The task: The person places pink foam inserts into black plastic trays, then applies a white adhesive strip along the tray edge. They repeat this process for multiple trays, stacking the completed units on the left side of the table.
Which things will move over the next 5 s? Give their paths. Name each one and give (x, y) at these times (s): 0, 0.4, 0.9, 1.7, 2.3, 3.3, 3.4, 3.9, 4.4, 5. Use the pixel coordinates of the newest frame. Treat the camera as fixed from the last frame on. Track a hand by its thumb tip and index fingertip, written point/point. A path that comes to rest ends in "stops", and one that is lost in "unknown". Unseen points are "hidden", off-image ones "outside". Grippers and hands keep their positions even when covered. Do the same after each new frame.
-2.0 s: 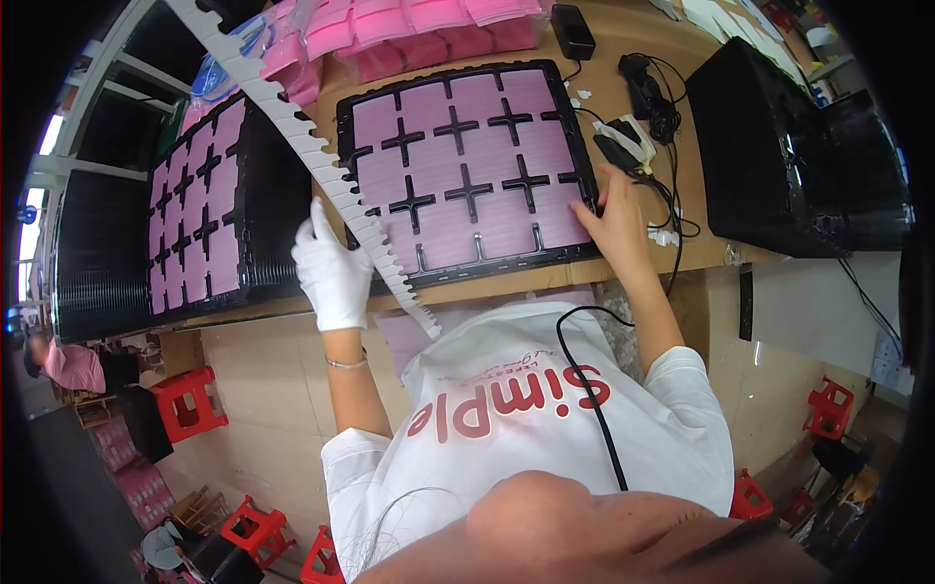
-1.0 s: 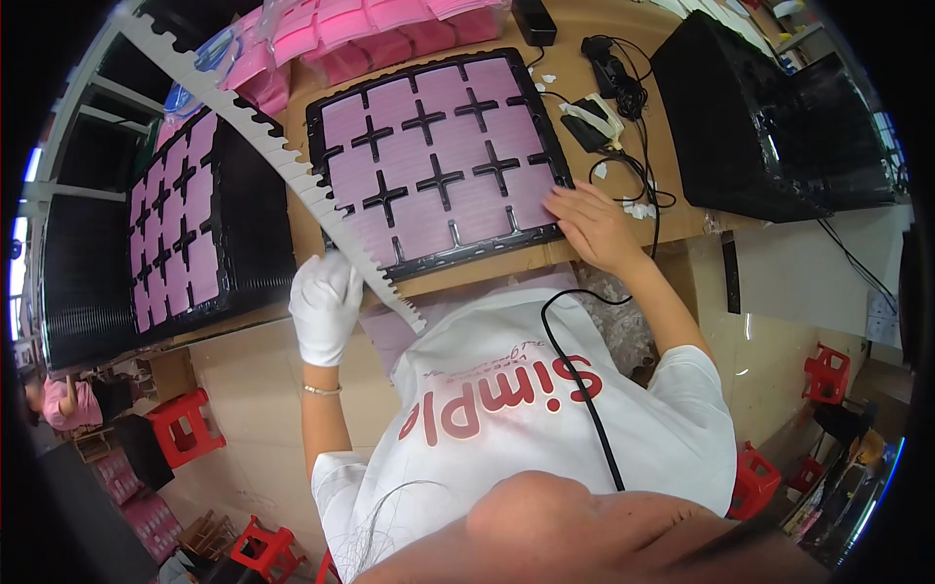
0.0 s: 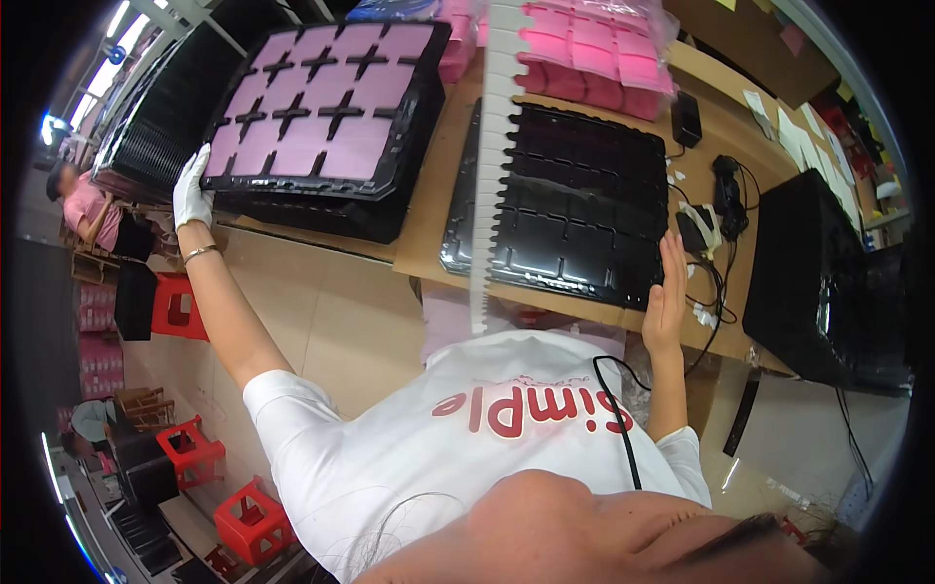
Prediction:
white notched adhesive strip: (492, 161) (492, 161) (492, 161) (492, 161) (492, 161) (426, 174) (410, 169) (407, 152) (432, 150) (402, 158)
left hand: (204, 154)/(204, 146) (294, 139)/(272, 116) (369, 191)/(356, 148) (289, 70)/(287, 65) (221, 178)/(226, 187) (442, 206)/(441, 206) (425, 197)/(428, 198) (429, 200)/(431, 200) (467, 216)/(463, 213) (452, 214)/(452, 214)
right hand: (656, 281)/(665, 240) (654, 277)/(666, 238) (645, 282)/(651, 243) (649, 263)/(649, 230) (634, 262)/(629, 233) (484, 288)/(486, 278) (489, 291)/(488, 280) (503, 275)/(501, 268) (508, 124)/(512, 119) (534, 180)/(525, 175)

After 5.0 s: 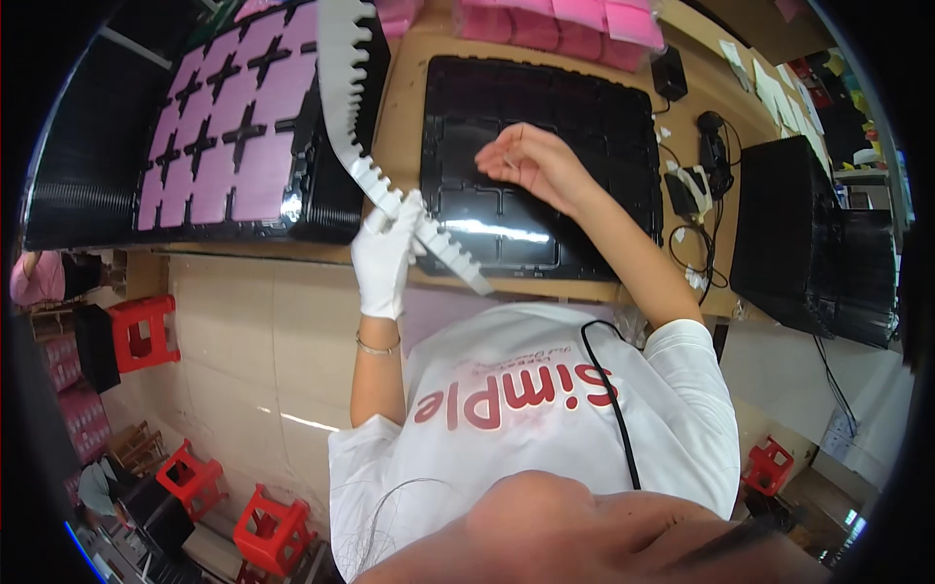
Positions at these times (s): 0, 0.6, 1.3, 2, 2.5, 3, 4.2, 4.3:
white notched adhesive strip: (348, 149) (410, 172) (369, 169) (380, 167) (450, 109) (440, 78) (502, 118) (507, 122)
left hand: (416, 202)/(415, 199) (435, 231)/(430, 239) (417, 238)/(417, 242) (436, 233)/(433, 242) (468, 211)/(466, 219) (471, 218)/(468, 221) (513, 229)/(510, 230) (516, 231)/(513, 231)
right hand: (509, 148)/(498, 143) (469, 263)/(469, 257) (462, 229)/(467, 223) (476, 236)/(468, 234) (564, 182)/(568, 179) (615, 105)/(621, 105) (544, 235)/(534, 233) (539, 239)/(533, 236)

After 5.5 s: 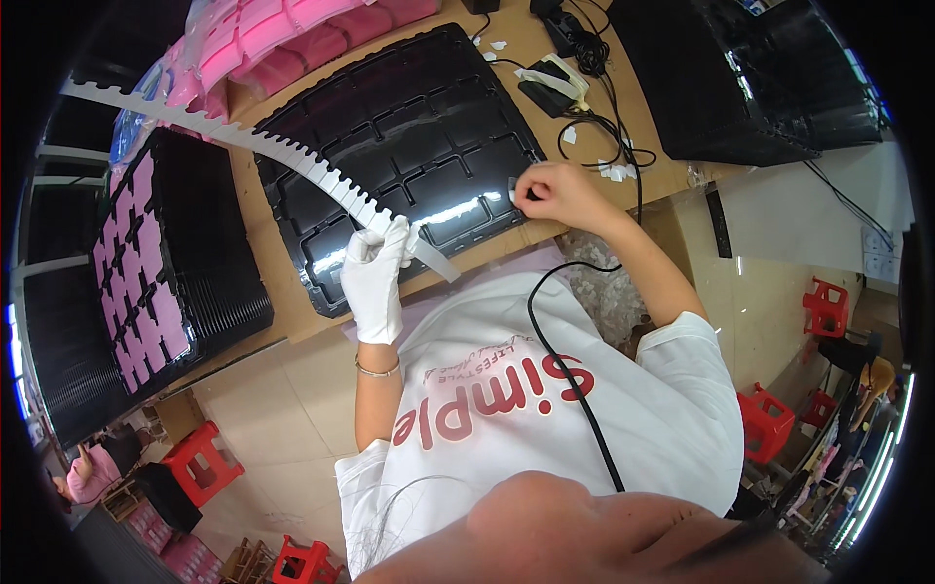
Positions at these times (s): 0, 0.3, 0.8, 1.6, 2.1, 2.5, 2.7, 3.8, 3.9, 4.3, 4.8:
pink foam insert: hidden hidden (293, 4) (282, 6) (317, 46) (374, 132) (384, 149) stops
white notched adhesive strip: (285, 153) (261, 170) (250, 188) stops
left hand: (396, 224)/(394, 234) (401, 273)/(394, 268) (267, 186)/(266, 198) (265, 54)/(286, 50) (237, 145)/(244, 147) (319, 248)/(321, 280) (328, 265)/(326, 298) (305, 173)/(302, 146) (308, 169)/(309, 142) (346, 260)/(339, 234) (314, 277)/(287, 276)
right hand: (527, 201)/(532, 196) (650, 246)/(647, 240) (511, 83)/(510, 73) outside (421, 41)/(421, 35) (509, 148)/(513, 127) (513, 168)/(521, 140) (441, 76)/(442, 49) (429, 81)/(431, 52) (504, 175)/(485, 151) (525, 188)/(522, 144)

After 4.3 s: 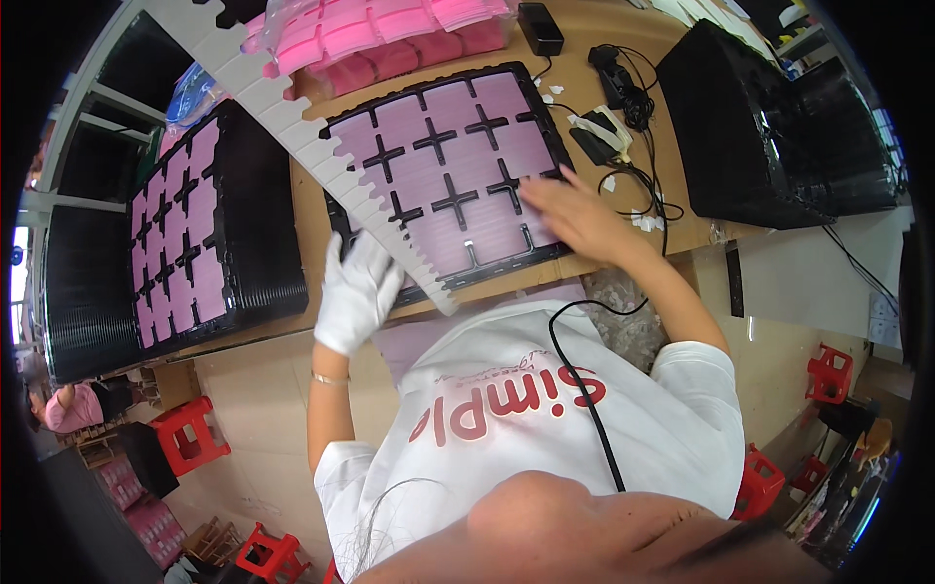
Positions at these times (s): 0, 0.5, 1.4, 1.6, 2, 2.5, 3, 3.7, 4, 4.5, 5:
black plastic tray: (444, 180) (449, 180) (186, 234) (175, 243) stops
pink foam insert: (443, 172) (443, 170) (180, 234) (172, 240) stops
white notched adhesive strip: (329, 172) (329, 172) (329, 172) (329, 172) (329, 172) (329, 172) (294, 231) (252, 237) (274, 214) (274, 218) (267, 251)
left hand: (390, 263)/(387, 238) (355, 273)/(327, 267) (140, 332)/(126, 345) (142, 308)/(120, 310) (236, 280)/(215, 242) (256, 271)/(236, 250) (340, 251)/(352, 252) (342, 254)/(348, 252) (357, 253)/(363, 256) (358, 251)/(365, 256) (355, 268)/(362, 269)
right hand: (547, 211)/(533, 186) (564, 225)/(567, 185) (582, 209)/(574, 156) (575, 209)/(567, 155) (544, 233)/(528, 180) (514, 235)/(494, 201) (436, 299)/(431, 283) (381, 252)/(380, 246) (351, 139)/(352, 136) (356, 155)/(360, 154) (393, 287)/(392, 280)

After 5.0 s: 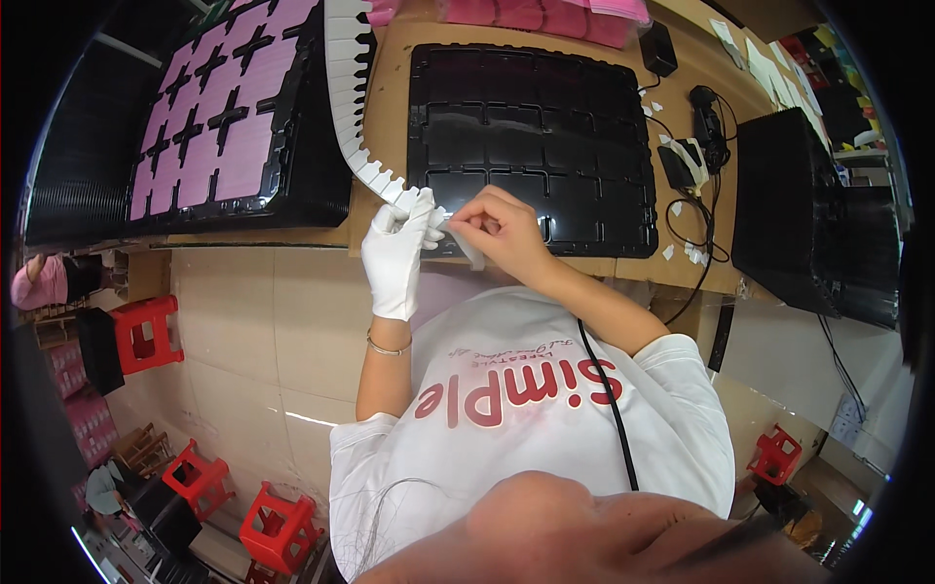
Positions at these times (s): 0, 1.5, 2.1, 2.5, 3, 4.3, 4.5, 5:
white notched adhesive strip: (349, 139) (356, 160) (401, 129) (379, 80) (370, 76) (428, 74) (423, 74) (400, 70)
left hand: (424, 196)/(427, 200) (420, 215)/(417, 216) (456, 190)/(455, 197) (464, 183)/(461, 191) (469, 188)/(461, 193) (515, 202)/(507, 212) (512, 201)/(506, 212) (497, 229)/(486, 238)
right hand: (457, 230)/(458, 223) (461, 222)/(466, 220) (485, 233)/(489, 228) (602, 87)/(605, 87) (600, 97)/(604, 96) (626, 219)/(631, 216) (625, 216)/(630, 212) (686, 323)/(687, 325)

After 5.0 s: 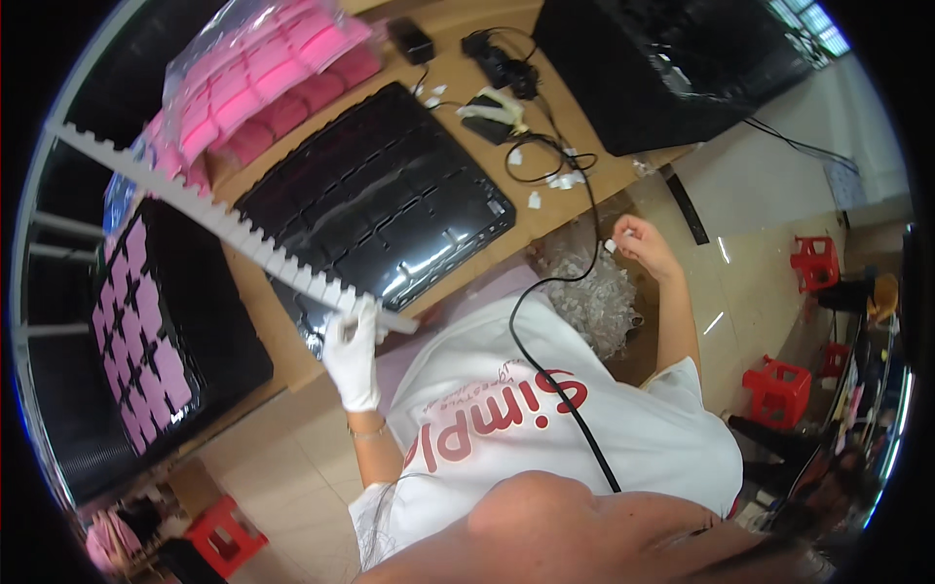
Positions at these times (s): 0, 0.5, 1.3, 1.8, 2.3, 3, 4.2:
pink foam insert: (263, 76) (263, 76) (256, 78) (246, 77) (243, 88) (323, 169) (363, 206)
left hand: (368, 302)/(368, 314) (304, 335)/(304, 331) (282, 112)/(275, 112) (300, 108)/(294, 99) (278, 152)/(255, 141) (280, 266)/(283, 273) (273, 266)/(248, 255)
right hand: (614, 238)/(617, 239) (646, 198)/(649, 198) (271, 74)/(261, 63) (282, 69)/(282, 63) (292, 89)/(300, 56) (445, 163)/(445, 152) (459, 136)/(466, 126)

